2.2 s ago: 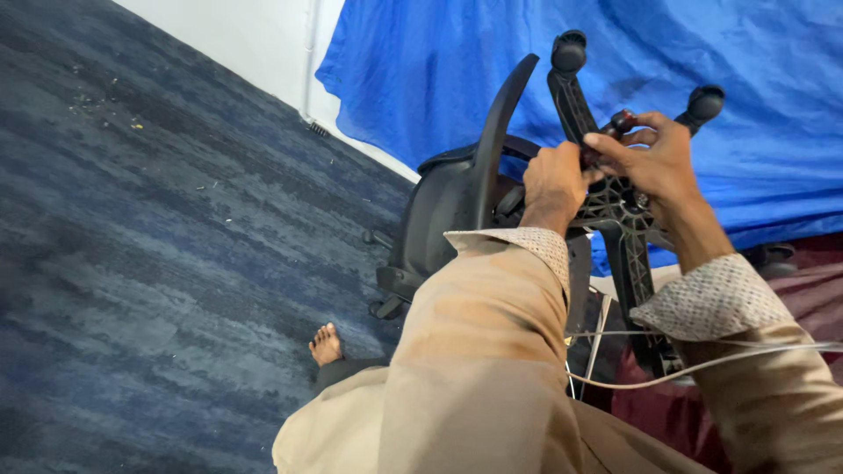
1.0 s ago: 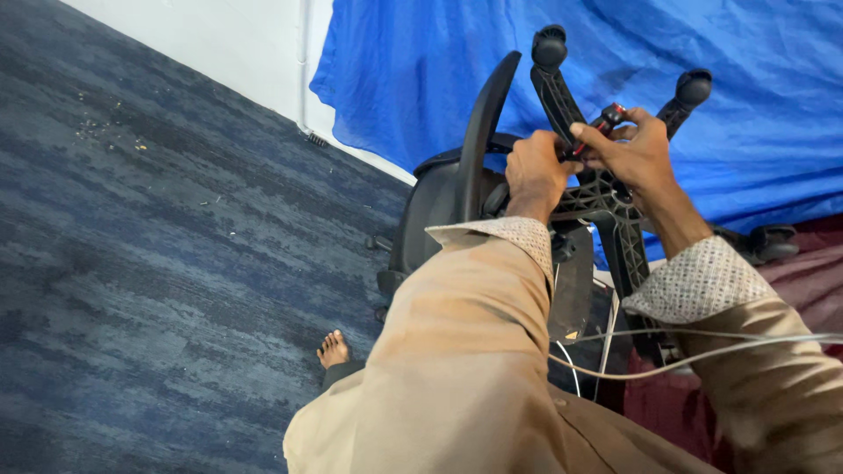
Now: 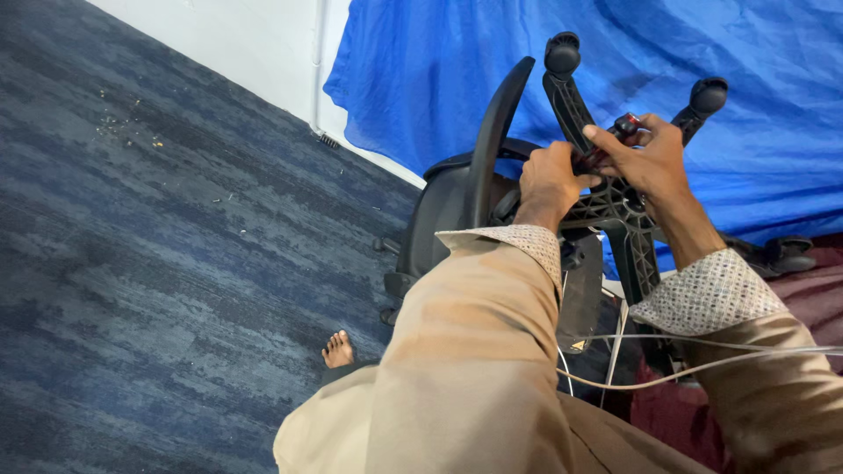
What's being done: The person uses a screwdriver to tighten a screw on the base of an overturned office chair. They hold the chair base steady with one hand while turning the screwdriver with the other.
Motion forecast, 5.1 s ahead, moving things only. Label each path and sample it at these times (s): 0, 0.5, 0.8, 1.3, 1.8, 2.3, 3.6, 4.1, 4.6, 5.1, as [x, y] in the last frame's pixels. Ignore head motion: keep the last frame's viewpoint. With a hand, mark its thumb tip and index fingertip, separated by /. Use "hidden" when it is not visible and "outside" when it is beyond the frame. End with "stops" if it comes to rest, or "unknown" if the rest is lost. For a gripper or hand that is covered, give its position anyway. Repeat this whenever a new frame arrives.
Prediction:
red and black screwdriver: [602, 145] [604, 145] [608, 150] [604, 151] [605, 153] [663, 165] [626, 163] [619, 153] stops
left hand: [596, 181]/[576, 163] [595, 184]/[572, 159] [591, 177]/[575, 160] [588, 174]/[572, 159] [593, 176]/[571, 166] [563, 197]/[554, 181] [590, 194]/[569, 171] [612, 182]/[595, 158] [603, 184]/[586, 154] [608, 177]/[595, 152]
right hand: [596, 129]/[613, 130] [598, 137]/[621, 129] [621, 141]/[627, 116] [612, 138]/[611, 123] [604, 143]/[607, 139] [684, 134]/[688, 138] [626, 146]/[642, 135] [629, 140]/[631, 131] [633, 133]/[632, 105] [623, 128]/[627, 120]

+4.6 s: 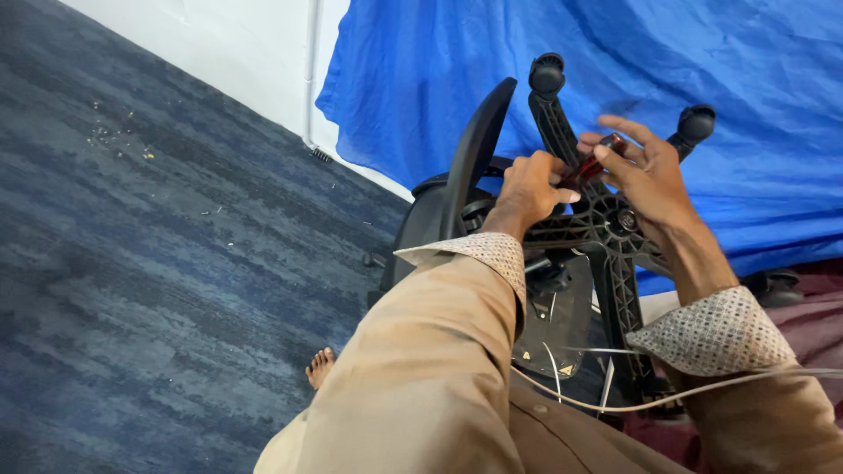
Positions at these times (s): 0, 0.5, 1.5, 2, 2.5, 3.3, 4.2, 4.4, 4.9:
right hand: [601, 149]/[600, 122] [591, 144]/[598, 136] [585, 160]/[598, 157] [590, 157]/[617, 164] [580, 154]/[609, 159] [593, 162]/[599, 146] [585, 158]/[602, 156] [598, 166]/[606, 148] [600, 165]/[604, 147]

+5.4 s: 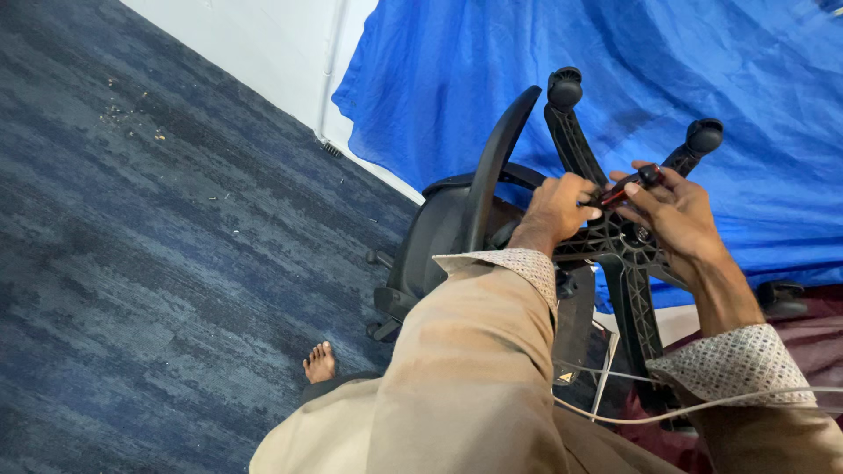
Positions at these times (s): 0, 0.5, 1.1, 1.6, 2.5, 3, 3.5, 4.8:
right hand: [632, 185]/[631, 168] [631, 178]/[636, 157] [633, 185]/[636, 165] [630, 181]/[633, 161] [625, 171]/[630, 157] [626, 171]/[626, 166] [616, 171]/[626, 171] [616, 184]/[627, 173]

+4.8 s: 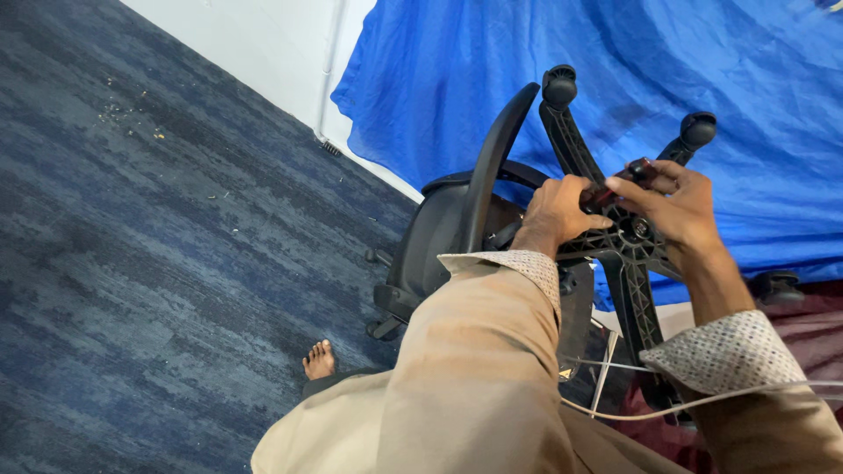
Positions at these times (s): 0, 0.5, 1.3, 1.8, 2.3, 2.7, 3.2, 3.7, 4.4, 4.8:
left hand: [600, 223]/[585, 198] [605, 225]/[585, 191] [601, 213]/[582, 183] [599, 210]/[581, 181] [600, 213]/[584, 185] [600, 217]/[586, 192] [603, 221]/[584, 192] [600, 220]/[582, 191] [600, 212]/[583, 181] [600, 217]/[587, 191]
right hand: [616, 183]/[628, 172] [613, 180]/[620, 168] [617, 172]/[627, 158] [612, 166]/[617, 156] [614, 167]/[622, 160] [608, 171]/[625, 174] [597, 174]/[617, 172] [604, 178]/[620, 176] [619, 177]/[625, 154] [608, 172]/[618, 174]

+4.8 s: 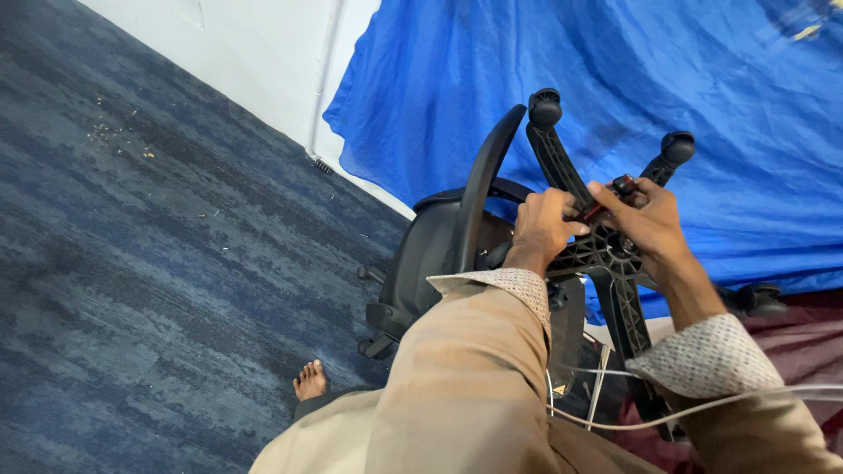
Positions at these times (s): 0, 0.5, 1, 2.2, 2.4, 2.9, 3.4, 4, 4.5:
right hand: [595, 186]/[605, 188] [589, 189]/[602, 188] [593, 189]/[611, 188] [604, 191]/[607, 177] [600, 193]/[606, 184] [604, 191]/[607, 181] [607, 193]/[606, 171] [610, 199]/[614, 178] [610, 189]/[613, 176]

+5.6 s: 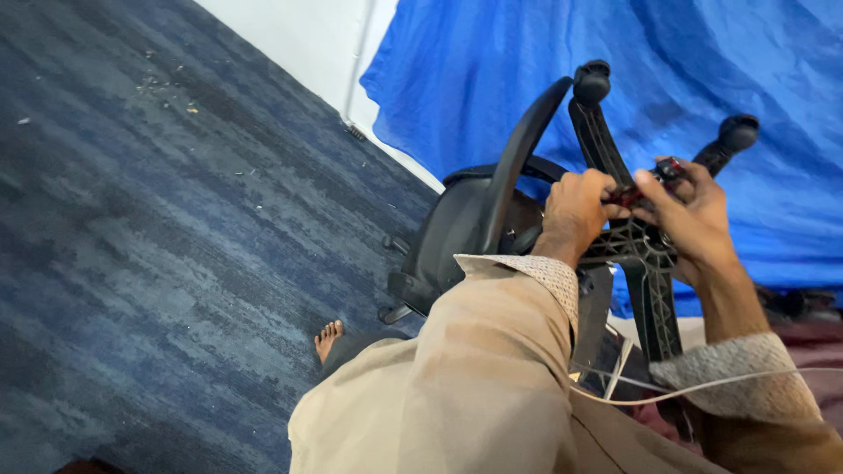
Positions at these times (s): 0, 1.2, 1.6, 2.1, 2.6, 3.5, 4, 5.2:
left hand: [629, 215]/[617, 193] [621, 209]/[613, 183] [621, 212]/[604, 187] [617, 213]/[600, 187] [620, 218]/[602, 193] [588, 174]/[589, 177] [585, 178]/[586, 187] [621, 223]/[606, 198]
right hand: [644, 176]/[662, 164] [642, 188]/[645, 164] [625, 170]/[644, 166] [626, 166]/[645, 164] [625, 173]/[648, 161] [636, 178]/[645, 159] [624, 175]/[641, 158] [626, 173]/[637, 170]

